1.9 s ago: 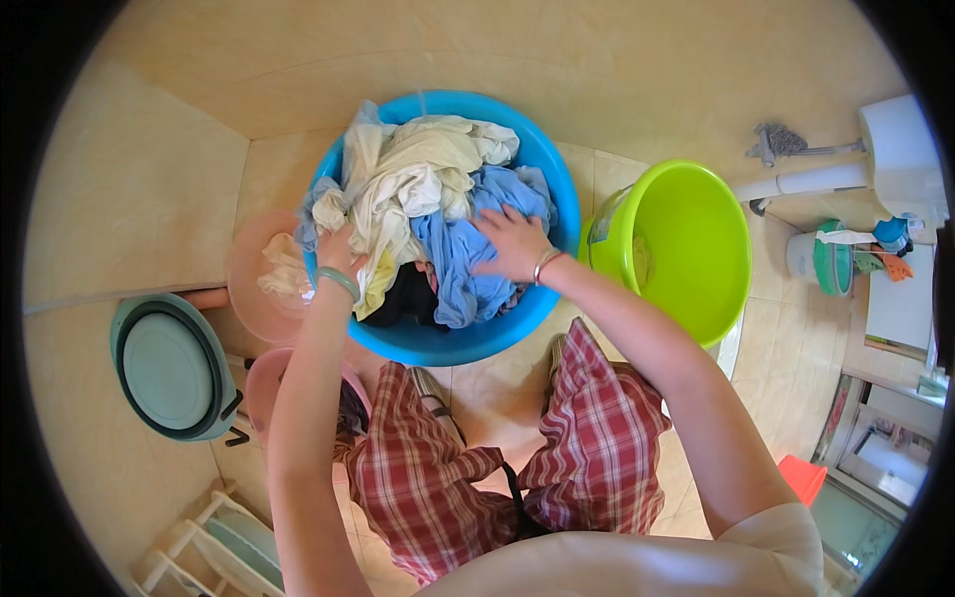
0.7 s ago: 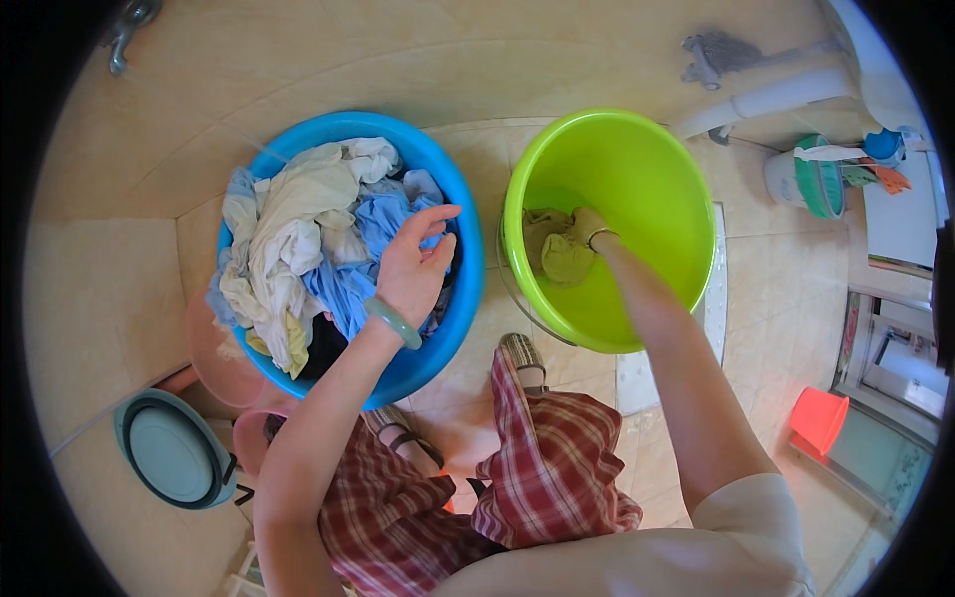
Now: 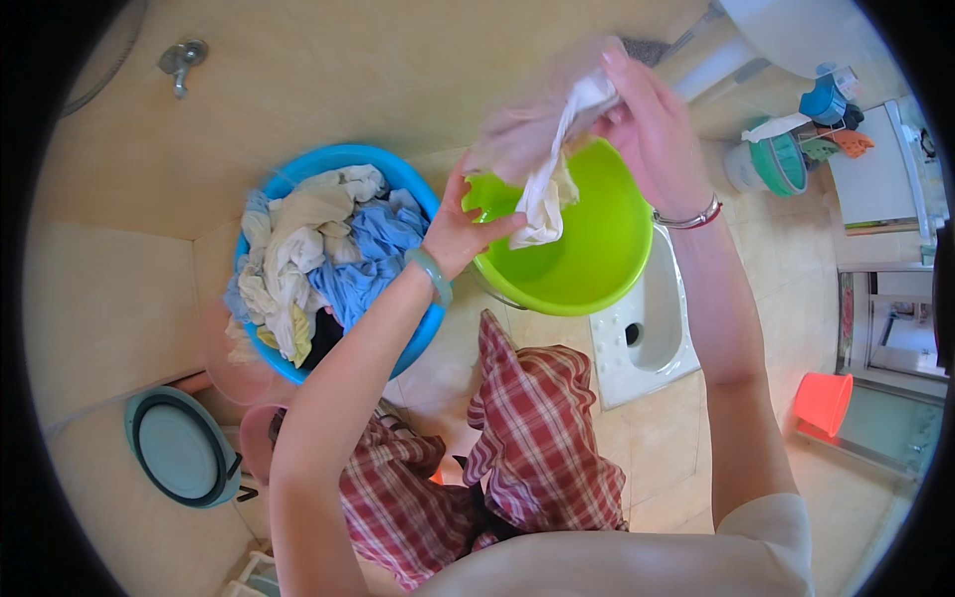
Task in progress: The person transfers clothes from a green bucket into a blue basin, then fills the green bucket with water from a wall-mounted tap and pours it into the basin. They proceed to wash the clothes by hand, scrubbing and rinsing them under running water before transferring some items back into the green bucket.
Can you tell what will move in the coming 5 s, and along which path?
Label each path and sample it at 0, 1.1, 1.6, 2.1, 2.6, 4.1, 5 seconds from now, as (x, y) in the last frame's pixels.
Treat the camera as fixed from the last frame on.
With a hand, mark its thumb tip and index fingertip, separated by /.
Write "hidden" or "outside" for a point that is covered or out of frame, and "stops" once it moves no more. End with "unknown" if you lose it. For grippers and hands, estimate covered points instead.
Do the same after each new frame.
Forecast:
green plastic bucket: (564, 246) (549, 219) (572, 214) (569, 148) (265, 168) (212, 169) (199, 173)
bunch of beige and white clothes: (545, 137) (368, 220) stops
metal tap handle: (194, 54) (194, 54) (194, 54) (194, 54) (194, 54) (194, 54) outside
pale blue garment: (251, 224) (254, 219) (271, 245) (263, 266) stops
left hand: (509, 205)/(486, 170) (272, 240)/(253, 226) (305, 238)/(297, 233) (368, 184)/(384, 199) (212, 219)/(234, 203) (198, 239)/(195, 220) (194, 248)/(187, 235)
right hand: (616, 61)/(587, 83) (479, 235)/(493, 184) (525, 250)/(528, 226) (601, 221)/(574, 208) (329, 173)/(305, 173) (196, 69)/(244, 50) outside

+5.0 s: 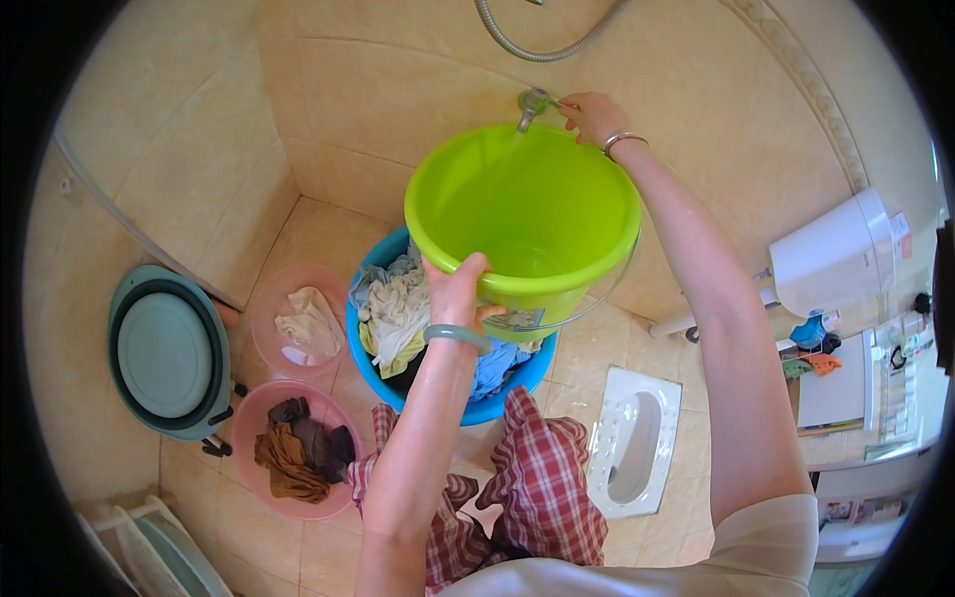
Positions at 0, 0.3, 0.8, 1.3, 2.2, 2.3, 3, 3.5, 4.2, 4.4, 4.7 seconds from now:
green plastic bucket: (522, 227) (523, 227) (528, 229) (533, 233) (548, 240) (551, 243) (650, 377) (617, 396) (625, 385) stops
metal tap handle: (554, 101) (556, 104) (557, 104) (557, 106) (561, 106) (561, 107) (530, 119) stops
left hand: (484, 260)/(449, 238) (486, 261)/(452, 239) (490, 263)/(457, 237) (493, 265)/(461, 239) (507, 277)/(474, 247) (511, 278)/(479, 248) (609, 386)/(605, 350) (570, 399)/(567, 377) (581, 369)/(584, 344) stops
right hand: (562, 109)/(561, 110) (570, 114)/(568, 115) (570, 117)/(572, 123) (568, 117)/(569, 123) (560, 121)/(567, 110) (560, 121)/(569, 110) (700, 355)/(705, 339) (666, 400)/(671, 386) (563, 384)/(580, 369) (545, 375)/(560, 362) (535, 418)/(531, 405)

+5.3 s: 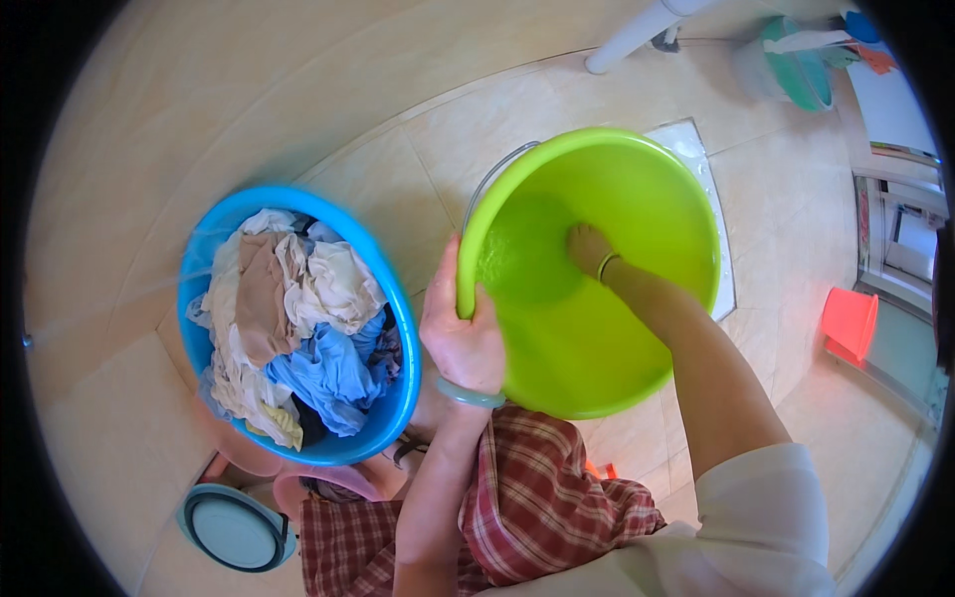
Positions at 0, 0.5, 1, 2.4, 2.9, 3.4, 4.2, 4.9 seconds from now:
green plastic bucket: (588, 272) (592, 277) (608, 276) (627, 283) (628, 286) (622, 276) (613, 265) (656, 268)
left hand: (475, 285)/(451, 239) (482, 282)/(458, 237) (494, 262)/(475, 221) (522, 267)/(513, 209) (528, 271)/(516, 219) (510, 252)/(496, 224) (496, 250)/(484, 228) (557, 266)/(539, 260)
right hand: (573, 247)/(573, 238) (513, 179)/(494, 177) (551, 328)/(540, 314) (657, 266)/(644, 228) (580, 273)/(583, 267) (551, 201)/(527, 204) (691, 280)/(715, 254) (566, 358)/(577, 326)

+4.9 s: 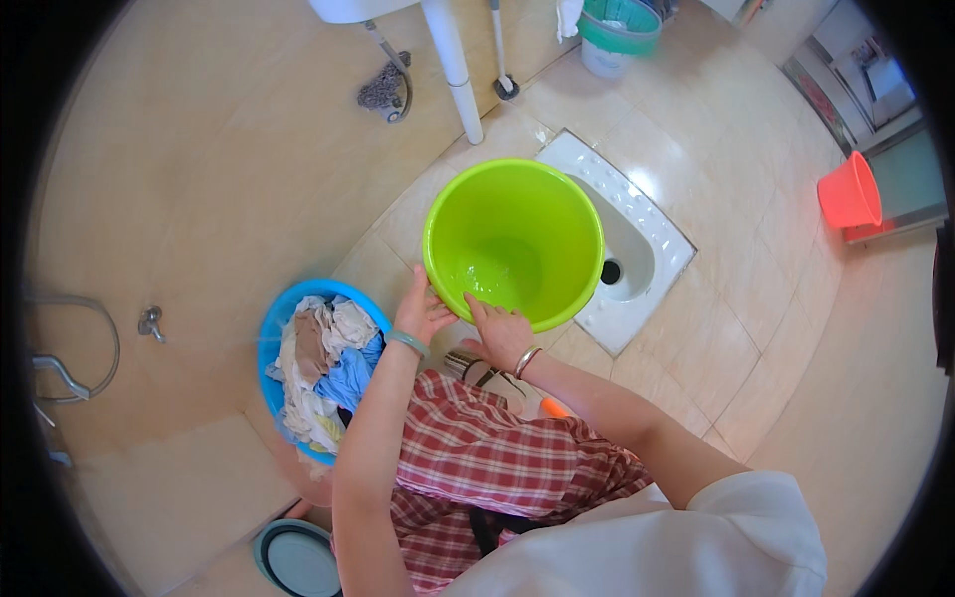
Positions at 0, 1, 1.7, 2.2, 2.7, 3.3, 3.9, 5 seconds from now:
green plastic bucket: (513, 245) (536, 223) (517, 193) (466, 209) (425, 222) (419, 215) (419, 215) (414, 235)
left hand: (418, 265)/(438, 274) (600, 285)/(593, 252) (575, 286)/(567, 255) (496, 279)/(482, 249) (446, 272)/(433, 222) (436, 276)/(411, 227) (441, 279)/(407, 237) (446, 283)/(400, 229)
right hand: (474, 327)/(478, 305) (605, 237)/(598, 239) (605, 216)/(593, 215) (505, 227)/(508, 223) (468, 247)/(472, 239) (459, 256)/(463, 248) (470, 248)/(472, 237) (512, 251)/(506, 236)

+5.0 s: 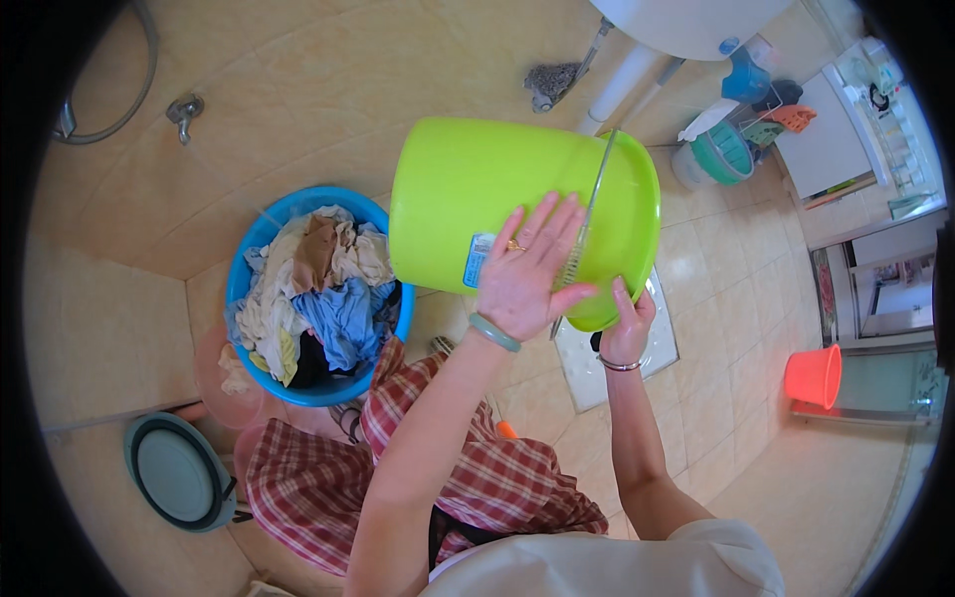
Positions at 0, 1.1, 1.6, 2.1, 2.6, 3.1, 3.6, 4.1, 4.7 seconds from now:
green plastic bucket: (522, 216) (558, 198) (508, 206) (503, 199) (490, 213) stops
cream white garment: (275, 296) (275, 296) (275, 296) (275, 296) (275, 296) (298, 291) (306, 331) (315, 347) (309, 347)
pale blue garment: hidden hidden (245, 294) (245, 294) (245, 294) (251, 263) (271, 260) (302, 273) (285, 327)
left hand: (588, 276)/(577, 209) (478, 219)/(478, 224) (425, 240)/(438, 247) (421, 228)/(421, 222) (258, 284)/(286, 275) (242, 263)/(251, 256) (257, 258)/(261, 249) (296, 252)/(298, 256) (329, 297)/(331, 306)
right hand: (618, 281)/(616, 267) (571, 286)/(560, 275) (536, 276)/(526, 270) (494, 265)/(489, 234) (303, 249)/(304, 238) (300, 258)/(308, 238) (328, 345)/(321, 328) (342, 379)/(334, 360) (317, 330)/(318, 326)

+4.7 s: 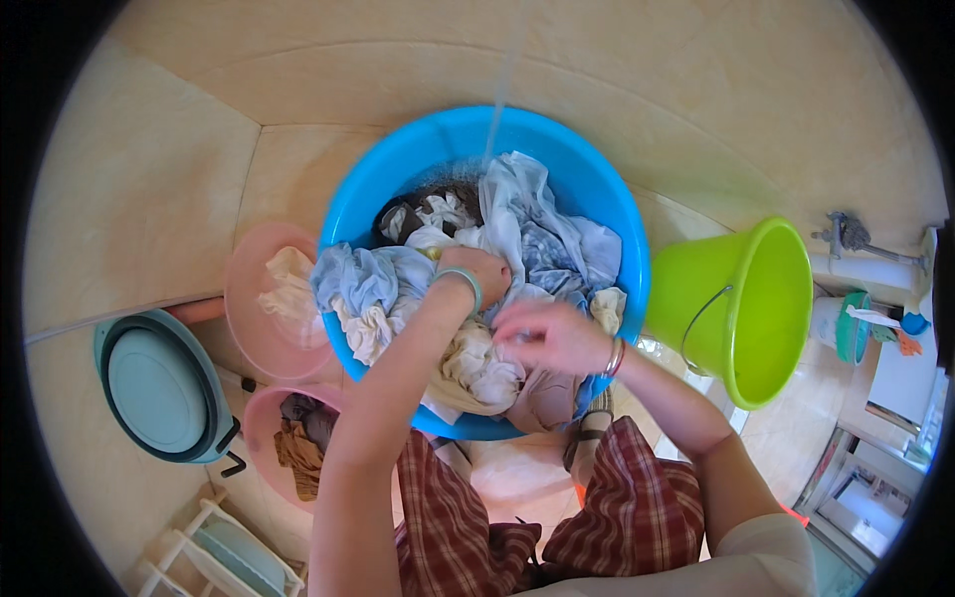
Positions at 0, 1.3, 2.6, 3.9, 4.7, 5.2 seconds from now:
gray-blue garment: (540, 224) (571, 272) (537, 248) stops
dark brown and white garment: (433, 213) (457, 205) (434, 186) (350, 179) (445, 191) (414, 167)
left hand: (501, 276)/(489, 281) (484, 217)/(477, 207) (451, 183)/(442, 177) (438, 190)/(466, 190) (456, 177)/(441, 178) (439, 179)/(472, 171)
right hand: (509, 357)/(501, 340) (539, 250)/(550, 260) (504, 214)/(501, 186) (433, 231)/(443, 233) (485, 207)/(482, 194) (405, 281)/(417, 261)

